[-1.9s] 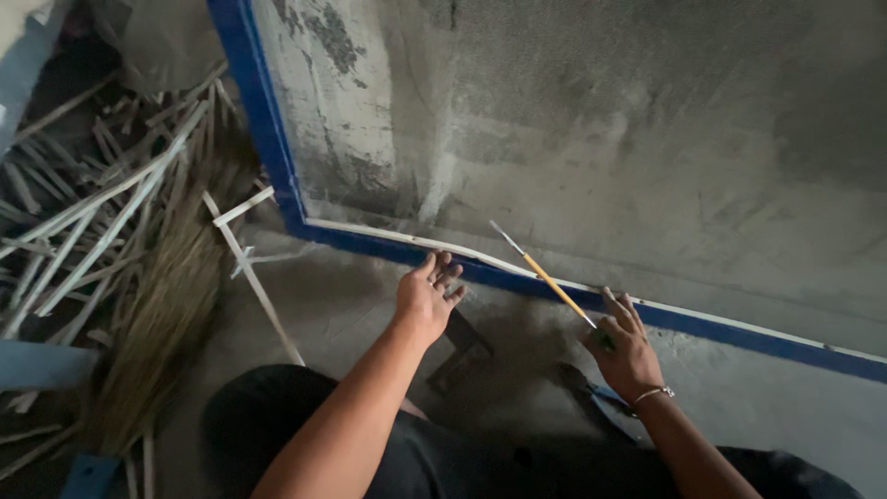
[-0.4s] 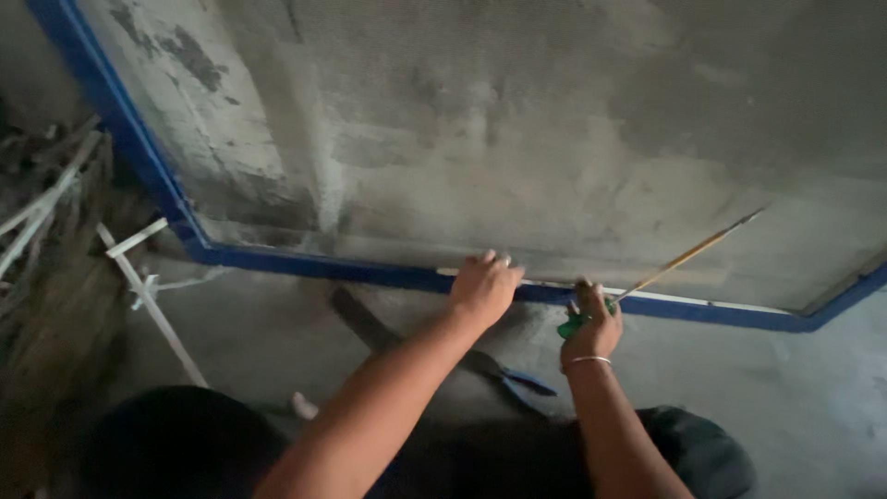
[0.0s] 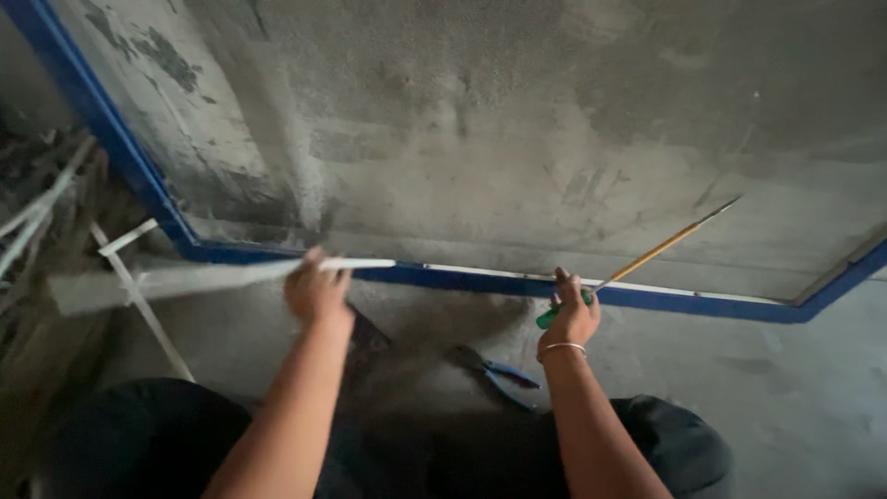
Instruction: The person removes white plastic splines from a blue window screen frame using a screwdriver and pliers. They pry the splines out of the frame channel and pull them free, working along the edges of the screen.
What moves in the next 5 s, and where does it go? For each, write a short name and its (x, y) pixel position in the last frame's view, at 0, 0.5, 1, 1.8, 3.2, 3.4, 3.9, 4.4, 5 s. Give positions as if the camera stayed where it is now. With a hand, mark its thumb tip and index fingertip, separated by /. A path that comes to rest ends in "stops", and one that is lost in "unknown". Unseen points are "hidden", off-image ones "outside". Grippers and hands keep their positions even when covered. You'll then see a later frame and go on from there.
green-handled screwdriver with yellow shaft: (631, 268) (478, 268) (337, 281) (319, 273) (329, 264) (329, 262) (331, 261) (331, 266) (328, 259)
blue window screen frame: (499, 284) (499, 284) (499, 284) (499, 284) (441, 260) stops
long white plastic spline: (236, 277) (244, 319) stops
left hand: (315, 253)/(326, 248) (434, 349)/(420, 321) (280, 288)/(279, 274) (262, 275)/(259, 264) (293, 266)/(270, 242) (289, 264)/(264, 243) (292, 262)/(273, 243) (291, 268)/(274, 251) (293, 260)/(273, 244)
right hand: (577, 277)/(574, 276) (478, 282)/(470, 269) (498, 270)/(490, 261) (579, 272)/(580, 266) (569, 287)/(574, 291) stops

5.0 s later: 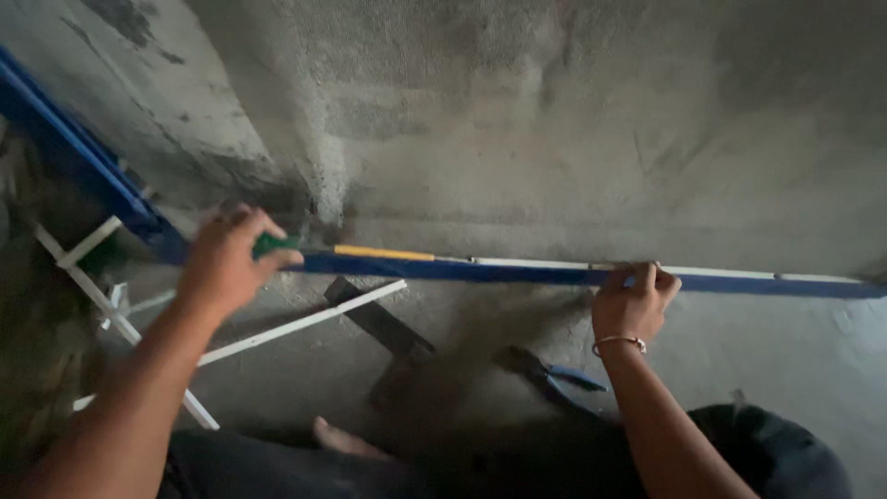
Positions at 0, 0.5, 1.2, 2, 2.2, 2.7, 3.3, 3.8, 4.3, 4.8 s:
green-handled screwdriver with yellow shaft: (346, 251) (351, 253) (356, 250) (367, 237) (375, 228) (382, 253) (384, 249) (389, 257) (424, 238) (408, 257)
left hand: (304, 256)/(277, 239) (308, 261)/(280, 242) (319, 256)/(291, 235) (322, 242)/(296, 221) (321, 234)/(301, 215) (339, 261)/(316, 242) (345, 252)/(337, 226) (354, 264)/(348, 241) (376, 238)/(373, 216) (367, 264)/(357, 246)

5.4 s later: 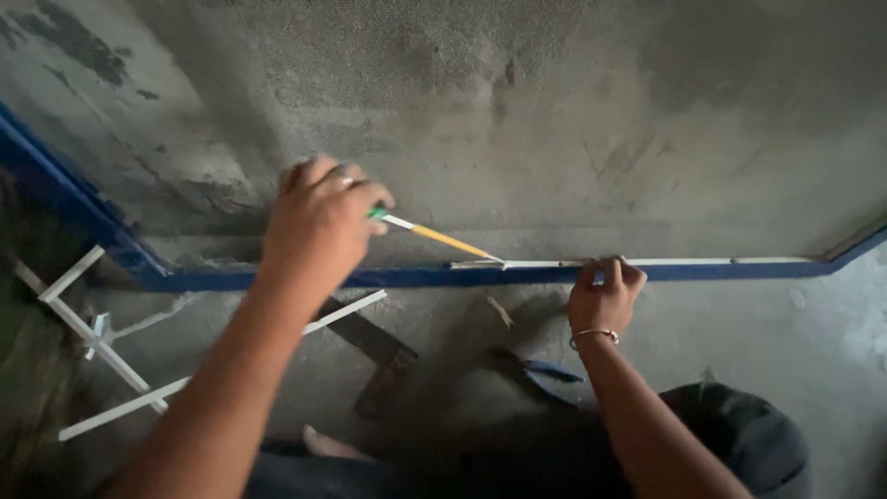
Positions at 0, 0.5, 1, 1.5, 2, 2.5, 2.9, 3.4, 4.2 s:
green-handled screwdriver with yellow shaft: (421, 230) (485, 244) (400, 280) (312, 269) (339, 266) (347, 261) (367, 245) (352, 258) (393, 249)
left hand: (384, 232)/(384, 212) (430, 217)/(429, 207) (362, 286)/(338, 308) (257, 286)/(251, 262) (296, 274)/(293, 255) (301, 270)/(304, 249) (307, 253)/(310, 232) (306, 264)/(306, 244) (328, 247)/(330, 229)
right hand: (591, 264)/(598, 265) (590, 260)/(595, 261) (586, 257)/(592, 258) (579, 255)/(590, 261) (584, 261)/(594, 264) (587, 263)/(597, 263) (585, 263)/(594, 265) (548, 274)/(555, 266) (522, 277)/(522, 272)

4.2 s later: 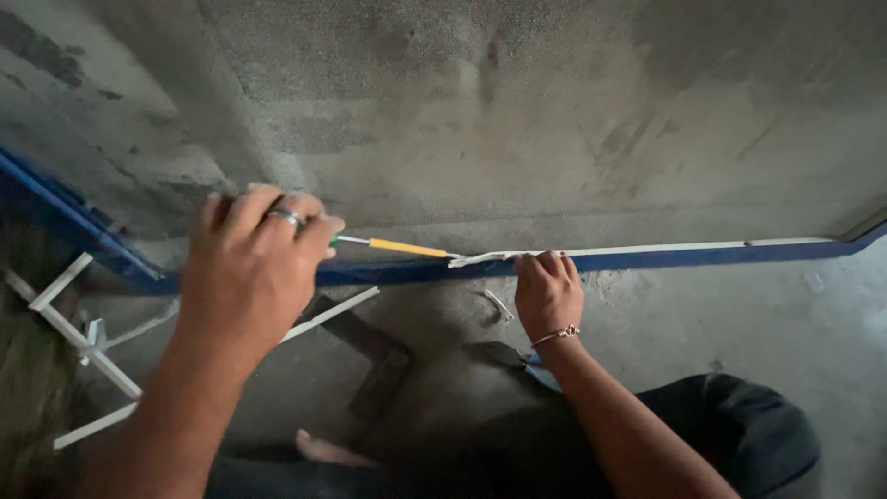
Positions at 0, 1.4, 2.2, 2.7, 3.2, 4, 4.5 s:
green-handled screwdriver with yellow shaft: (381, 244) (378, 260) (395, 259) (422, 256) (510, 292) (732, 209) (780, 212)
blue window screen frame: (499, 269) (512, 261) (508, 264) (503, 266) (503, 264) (543, 263) (547, 263)
short split white plastic spline: (496, 255) (496, 255) (496, 255) (496, 255) (496, 255) (511, 226) (512, 219)
left hand: (313, 244)/(313, 226) (335, 267)/(330, 246) (348, 272)/(340, 252) (382, 262)/(376, 241) (463, 298)/(456, 272) (523, 215)/(505, 217) (526, 217)/(523, 211)
right hand: (520, 266)/(520, 261) (613, 246)/(643, 249) (723, 236)/(752, 242) (744, 242)/(771, 236) (740, 239)/(756, 237) (694, 219)/(685, 210) (743, 211)/(736, 203)

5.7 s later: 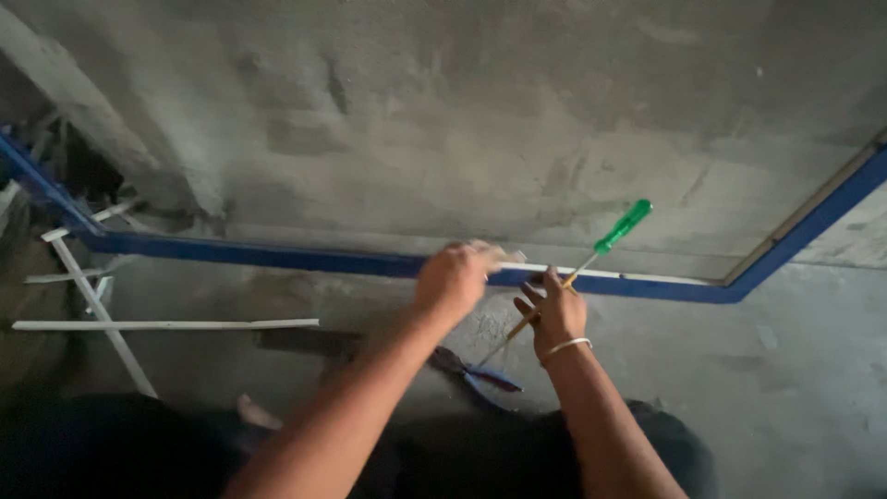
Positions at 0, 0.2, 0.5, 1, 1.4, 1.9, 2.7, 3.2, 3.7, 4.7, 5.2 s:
green-handled screwdriver with yellow shaft: (571, 279) (574, 277) (593, 273) (424, 306) (381, 269) (345, 260) (338, 262) (343, 259) (337, 229) (377, 134) (355, 170)
blue window screen frame: (409, 266) (418, 267) (418, 269) (419, 270) (419, 270) (419, 270) (423, 283) (421, 285) (421, 284) (422, 271) (422, 271)
short split white plastic spline: (492, 255) (480, 283) (257, 267) (164, 339) stops
medium white plastic spline: (538, 268) (538, 268) (538, 268) (538, 268) (538, 268) (538, 268) (538, 268) (538, 268) (538, 268) (539, 247) (613, 216)
left hand: (482, 262)/(491, 263) (499, 295)/(501, 296) (308, 268)/(236, 235) (366, 310)/(364, 291) (305, 252)/(305, 251) (264, 245)/(265, 239) (261, 249)/(248, 246) (263, 246)/(250, 247) (256, 208)/(246, 209) (272, 59)/(250, 40) unknown
right hand: (551, 270)/(537, 275) (557, 268)/(543, 273) (567, 268)/(559, 268) (452, 314)/(463, 304) (497, 283)/(493, 278) (538, 264)/(543, 247) (745, 280)/(776, 276) (741, 285)/(766, 284) (740, 291)/(762, 289) (540, 269)/(551, 244) (608, 226)/(619, 221)

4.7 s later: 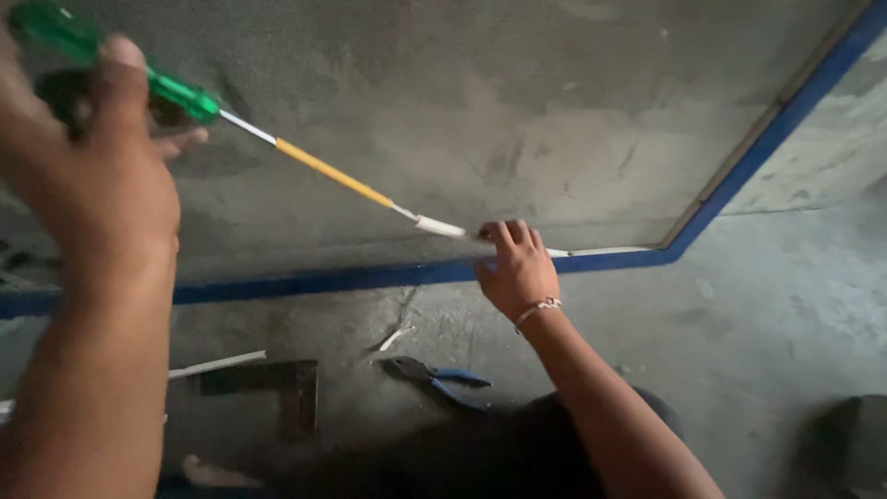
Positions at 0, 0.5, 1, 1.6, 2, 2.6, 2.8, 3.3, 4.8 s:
green-handled screwdriver with yellow shaft: (277, 143) (258, 187) (239, 233) (245, 374) (370, 333) (449, 255) (443, 259) (386, 264) (383, 263)
blue window screen frame: (360, 279) (360, 279) (360, 279) (360, 279) (360, 279) (403, 275) (403, 277) (356, 277) (338, 280)
medium white plastic spline: (478, 237) (544, 196) (665, 214) (524, 174) (424, 250) (251, 381) stops
right hand: (483, 258)/(490, 231) (542, 206)/(552, 199) (652, 202)/(650, 206) (534, 215)/(531, 202) (604, 188)/(607, 174) (689, 232)/(682, 226) (686, 235)/(680, 229) (636, 230)/(634, 231) (599, 240)/(630, 232)

